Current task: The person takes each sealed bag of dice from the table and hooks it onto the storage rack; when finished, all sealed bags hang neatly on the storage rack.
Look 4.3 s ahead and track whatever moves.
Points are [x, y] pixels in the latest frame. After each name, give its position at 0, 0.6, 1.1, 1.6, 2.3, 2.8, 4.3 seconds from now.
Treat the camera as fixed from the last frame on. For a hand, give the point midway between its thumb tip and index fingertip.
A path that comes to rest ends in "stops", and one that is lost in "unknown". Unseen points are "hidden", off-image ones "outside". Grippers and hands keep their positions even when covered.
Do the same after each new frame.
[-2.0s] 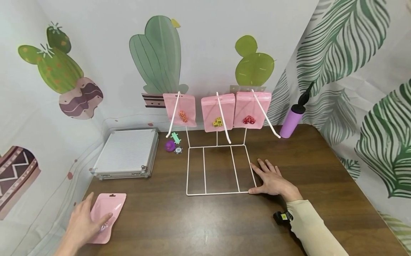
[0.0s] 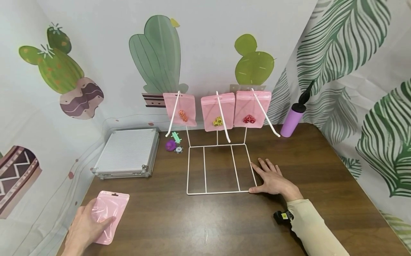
pink sealed bag of dice: [109, 216] [110, 211] [115, 203] [126, 191] [155, 172] [163, 165] [165, 157]
left hand: [104, 208] [104, 204] [109, 196] [122, 184] [149, 167] [158, 161] [161, 150]

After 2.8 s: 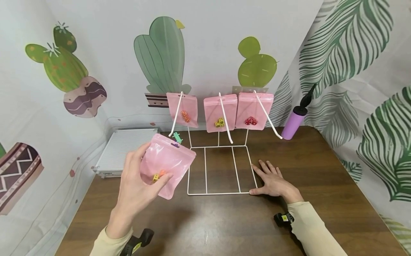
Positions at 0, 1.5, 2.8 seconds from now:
pink sealed bag of dice: [166, 165] [167, 157] [182, 113]
left hand: [161, 161] [163, 150] [178, 107]

